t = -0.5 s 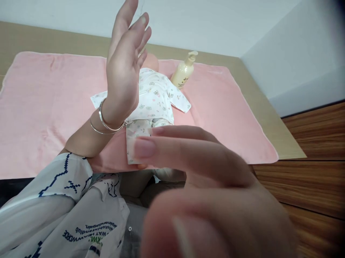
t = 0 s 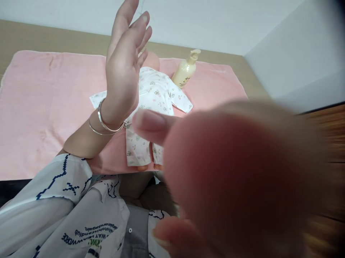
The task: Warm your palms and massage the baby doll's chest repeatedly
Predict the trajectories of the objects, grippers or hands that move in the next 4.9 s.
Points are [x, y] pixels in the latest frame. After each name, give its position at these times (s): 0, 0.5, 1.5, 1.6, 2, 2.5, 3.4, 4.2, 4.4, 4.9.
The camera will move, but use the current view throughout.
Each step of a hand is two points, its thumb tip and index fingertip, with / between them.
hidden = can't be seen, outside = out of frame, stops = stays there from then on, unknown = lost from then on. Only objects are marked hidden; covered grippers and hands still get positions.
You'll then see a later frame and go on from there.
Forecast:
baby doll in white patterned pajamas: [150, 104] [150, 104] [148, 112] stops
left hand: [133, 28]/outside [144, 37]/[146, 21] [141, 78]/[146, 76] [140, 77]/[146, 76] [144, 81]/[149, 75] [151, 81]/[151, 74] [145, 83]/[143, 76] [148, 85]/[151, 80] [145, 85]/[146, 80] [146, 84]/[148, 77]

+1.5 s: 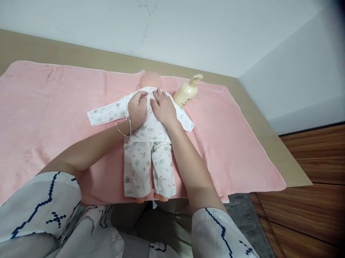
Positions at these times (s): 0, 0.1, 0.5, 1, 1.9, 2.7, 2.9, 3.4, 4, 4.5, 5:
left hand: [144, 96]/[149, 95] [143, 96]/[149, 95] [147, 99]/[152, 94] [154, 102]/[154, 94] [147, 101]/[146, 94] [150, 104]/[153, 98] [148, 102]/[149, 98] [148, 102]/[150, 95] [151, 104]/[153, 101] [149, 103]/[148, 94] [147, 100]/[148, 96]
right hand: [154, 98]/[152, 91] [153, 100]/[155, 93] [155, 99]/[154, 93] [154, 100]/[155, 102] [152, 106]/[155, 98] [155, 101]/[152, 98] [155, 105]/[152, 102] unknown

